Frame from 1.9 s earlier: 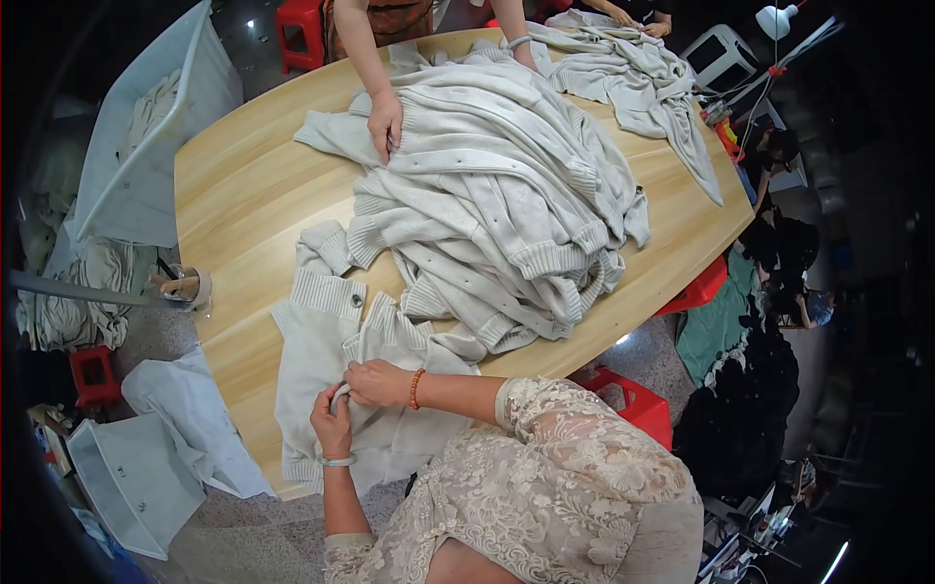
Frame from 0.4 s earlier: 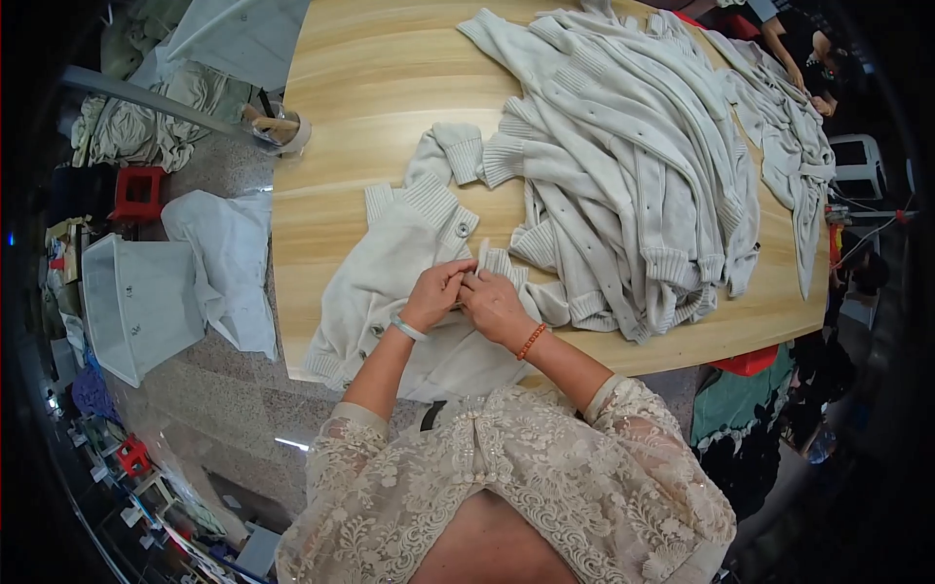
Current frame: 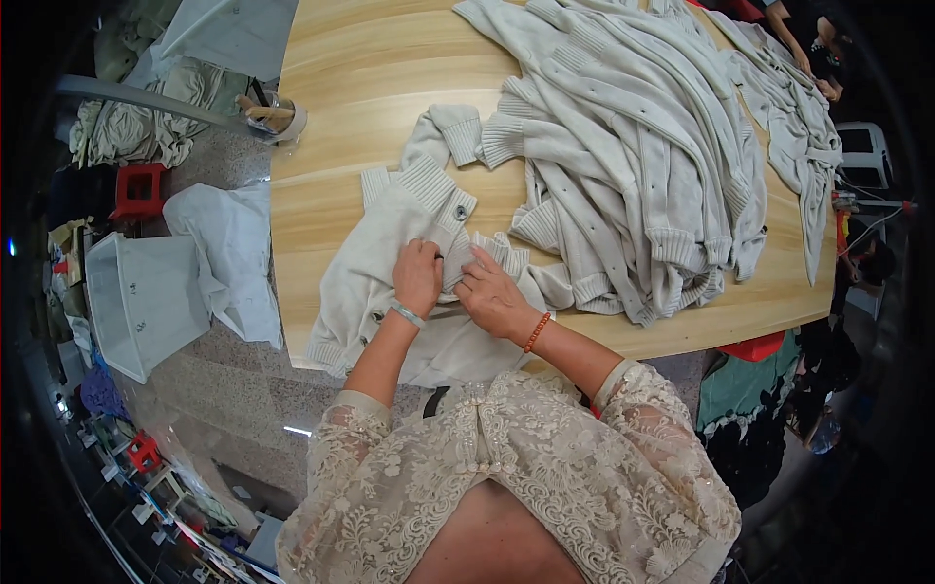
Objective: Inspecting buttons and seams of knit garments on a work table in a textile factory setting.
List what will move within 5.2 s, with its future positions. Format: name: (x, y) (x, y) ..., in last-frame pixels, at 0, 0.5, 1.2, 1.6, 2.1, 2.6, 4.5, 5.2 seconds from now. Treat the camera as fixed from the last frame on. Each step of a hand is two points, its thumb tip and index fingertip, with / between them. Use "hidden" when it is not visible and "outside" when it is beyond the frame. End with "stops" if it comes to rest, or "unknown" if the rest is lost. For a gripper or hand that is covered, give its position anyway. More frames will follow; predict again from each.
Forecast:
light grey knit cardigan with dark buttons: (409, 277) (416, 267) (413, 266) (418, 276) (418, 286) (412, 282) (431, 287) (508, 299)
left hand: (434, 257)/(434, 243) (435, 259)/(436, 259) (433, 281)/(439, 272) (433, 284)/(440, 279) (428, 298)/(429, 291) (474, 263)/(474, 252) (391, 345)/(354, 313) (503, 370)/(457, 266)
right hand: (469, 295)/(466, 289) (450, 278)/(445, 257) (458, 283)/(447, 273) (463, 285)/(454, 283) (451, 302)/(447, 298) (486, 291)/(488, 284) (522, 242)/(530, 216) (542, 268)/(517, 234)

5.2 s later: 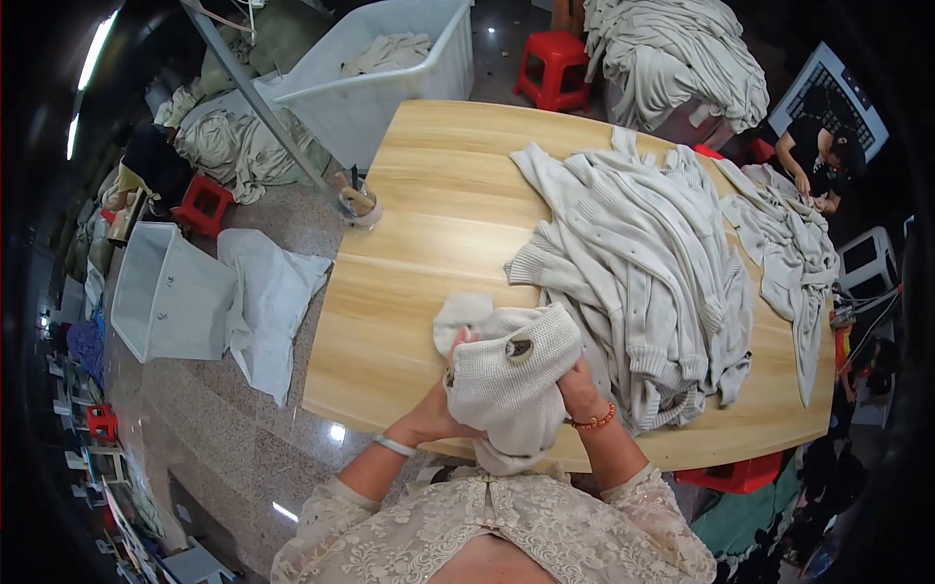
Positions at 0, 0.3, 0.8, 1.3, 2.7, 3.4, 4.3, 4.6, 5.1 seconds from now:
light grey knit cardigan with dark buttons: (508, 377) (530, 409) (418, 101) hidden hidden hidden hidden hidden hidden
red air blow gun with hose: hidden hidden hidden hidden (570, 575) (653, 539) (694, 382) (708, 315) (625, 188)
pile of light grey knit cardigans: (643, 277) (643, 277) (643, 277) (643, 277) (643, 277) (657, 296) (669, 302) stops
light grey knit cardigan with ribbed hem: hidden hidden hidden hidden hidden hidden (621, 277) (612, 276) (590, 276)
left hand: (493, 434)/(475, 349) (505, 422)/(521, 423) (359, 63)/(375, 61) (343, 405)/(529, 437) (636, 569)/(638, 556) (648, 339)/(665, 328) (553, 398)/(571, 344) (618, 353)/(606, 312) (598, 378)/(601, 355)
right hand: (537, 356)/(524, 328) (534, 362)/(537, 366) (537, 371)/(543, 363) (495, 421)/(504, 416) (568, 571)/(561, 568) (635, 536)/(625, 542) (678, 396)/(674, 404) (694, 329)/(690, 325) (600, 215)/(621, 206)

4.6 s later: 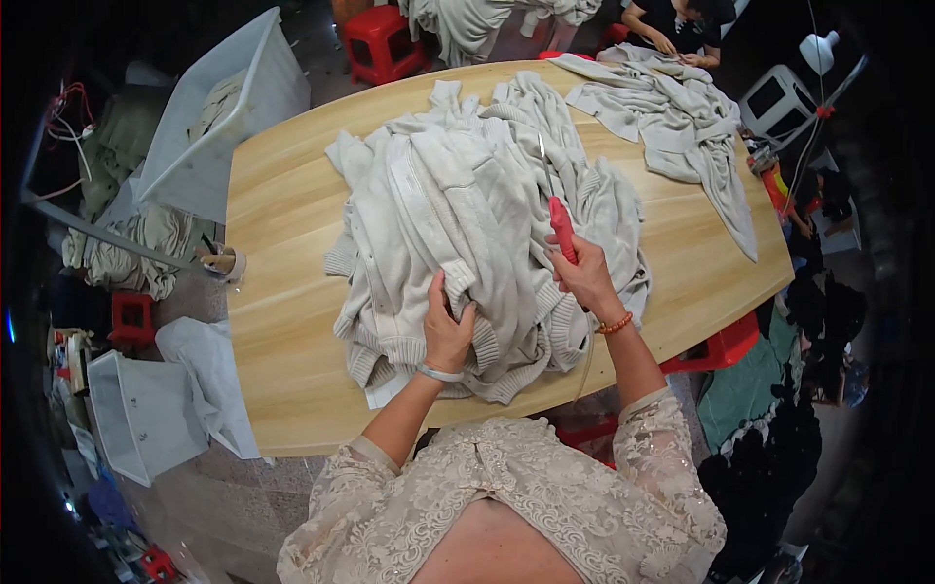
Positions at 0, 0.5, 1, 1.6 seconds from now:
red air blow gun with hose: (561, 228) (417, 140) (564, 202) (440, 130)
light grey knit cardigan with ribbed hem: (435, 234) (416, 242) (418, 247) (437, 262)
left hand: (473, 307)/(442, 272) (460, 340)/(453, 316) (394, 368)/(392, 353) (438, 382)/(449, 360)
right hand: (548, 250)/(546, 246) (404, 179)/(426, 158) (550, 221)/(549, 218) (419, 167)/(445, 154)

